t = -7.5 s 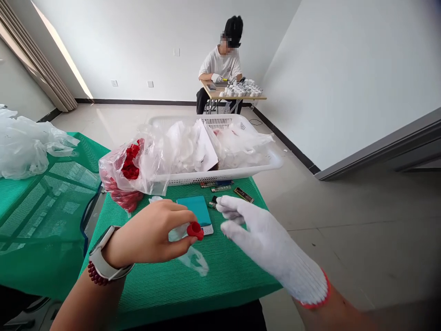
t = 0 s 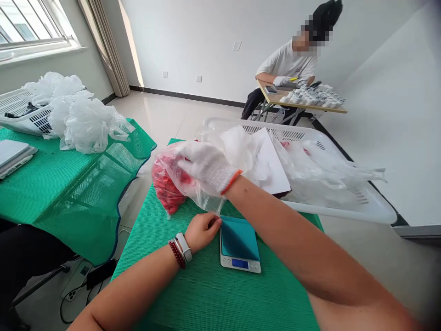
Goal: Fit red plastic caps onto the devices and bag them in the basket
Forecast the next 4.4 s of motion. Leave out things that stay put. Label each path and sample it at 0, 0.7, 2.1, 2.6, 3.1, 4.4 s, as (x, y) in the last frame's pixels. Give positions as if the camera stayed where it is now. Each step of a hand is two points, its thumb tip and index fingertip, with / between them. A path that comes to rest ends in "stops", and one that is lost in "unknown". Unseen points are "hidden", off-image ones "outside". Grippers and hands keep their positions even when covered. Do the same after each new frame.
right hand: (177, 155)/(181, 153) (248, 241)/(234, 234) (283, 227)/(274, 217) (286, 226)/(277, 217) (293, 222)/(289, 215) (307, 223)/(304, 219)

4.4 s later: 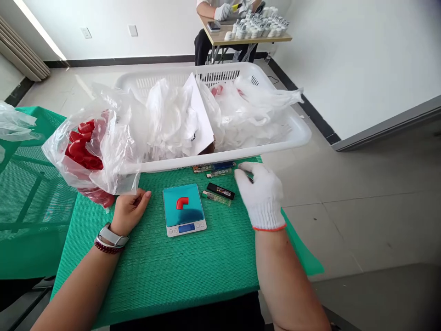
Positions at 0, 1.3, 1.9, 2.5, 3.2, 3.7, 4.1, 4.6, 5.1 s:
red plastic elbow cap: (182, 202) (177, 205) (171, 202) (170, 200) (164, 201) (169, 203) (173, 214) (172, 213) (172, 222)
black lighter: (220, 191) (220, 191) (207, 188) (206, 181) (191, 211) (192, 225) (182, 226) (178, 233) (177, 232)
left hand: (149, 193)/(144, 205) (174, 208)/(180, 202) (168, 204)/(172, 199) (166, 204)/(168, 199) (162, 207)/(160, 200) (167, 211)/(164, 203) (170, 223)/(164, 217) (167, 221)/(165, 216) (170, 229)/(163, 224)
right hand: (237, 172)/(236, 168) (217, 187)/(213, 184) (218, 186)/(213, 181) (219, 182)/(217, 179) (204, 191)/(191, 201) (200, 199)/(190, 217) (188, 205)/(181, 214) (184, 213)/(177, 223) (185, 213)/(173, 223)

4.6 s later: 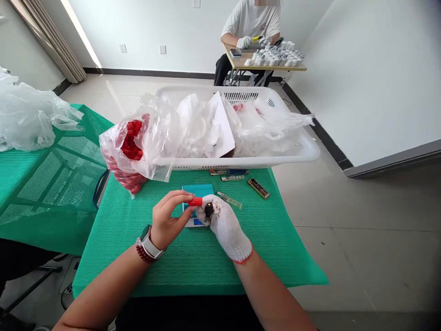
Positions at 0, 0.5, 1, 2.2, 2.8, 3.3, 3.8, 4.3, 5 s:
red plastic elbow cap: (195, 201) (196, 208) (201, 211) (197, 206) (196, 206) (200, 211) (203, 213) (199, 209) (202, 212)
left hand: (193, 206)/(194, 200) (197, 211)/(193, 205) (199, 214)/(200, 209) (196, 209)/(195, 204) (197, 211)/(195, 204) (200, 215)/(199, 207) (200, 215)/(205, 208) (198, 211)/(198, 206) (200, 215)/(202, 208)
right hand: (208, 201)/(199, 210) (208, 202)/(196, 210) (213, 200)/(202, 206) (214, 203)/(200, 211) (214, 207)/(197, 212) (217, 205)/(202, 212) stops

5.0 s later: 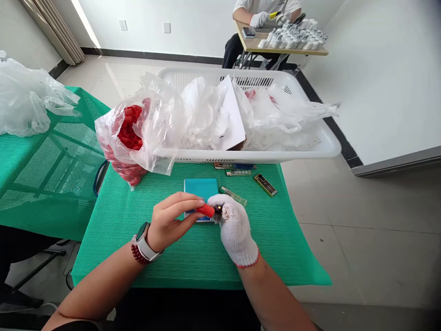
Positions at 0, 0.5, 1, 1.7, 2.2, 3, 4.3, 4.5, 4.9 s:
red plastic elbow cap: (205, 210) (204, 207) (201, 204) (200, 204) (201, 207) (200, 203) stops
left hand: (203, 212)/(206, 205) (201, 210)/(202, 203) (200, 209)/(200, 201) (199, 208)/(198, 201) (202, 212)/(198, 206) (200, 207)/(198, 201) (200, 206)/(199, 197) (203, 212)/(198, 203) (201, 207)/(200, 197)
right hand: (225, 203)/(206, 207) (223, 205)/(204, 213) (220, 207)/(203, 217) (220, 207)/(201, 213) (220, 206)/(202, 211) (218, 206)/(203, 213) (222, 204)/(205, 210) (223, 201)/(208, 209) (221, 205)/(204, 212)

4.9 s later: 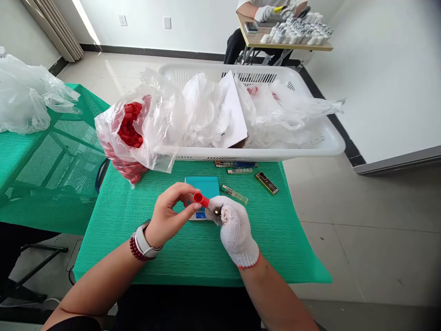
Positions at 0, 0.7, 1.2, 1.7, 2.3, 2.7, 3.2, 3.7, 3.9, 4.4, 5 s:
red plastic elbow cap: (201, 199) (203, 207) (201, 206) (202, 211) (201, 207) (205, 211) (204, 211) (203, 209) (202, 209) (198, 199) (190, 186)
black lighter: (218, 212) (219, 211) (216, 215) (215, 213) (215, 213) (217, 211) (217, 210) (217, 211) (216, 211) (223, 200) (240, 180)
left hand: (202, 205)/(201, 195) (203, 211)/(201, 205) (202, 211)/(199, 205) (202, 215)/(200, 206) (202, 213)/(200, 203) (204, 215)/(205, 205) (203, 214)/(204, 205) (202, 212)/(203, 204) (203, 214)/(200, 205) (199, 202)/(196, 196) (191, 190)/(187, 186)
right hand: (222, 203)/(205, 210) (222, 203)/(206, 209) (219, 206)/(202, 214) (217, 204)/(201, 213) (219, 204)/(202, 213) (221, 201)/(205, 210) (221, 202)/(205, 209) (220, 204)/(204, 210) (219, 203)/(203, 211) (229, 194)/(214, 195) (245, 184)/(239, 175)

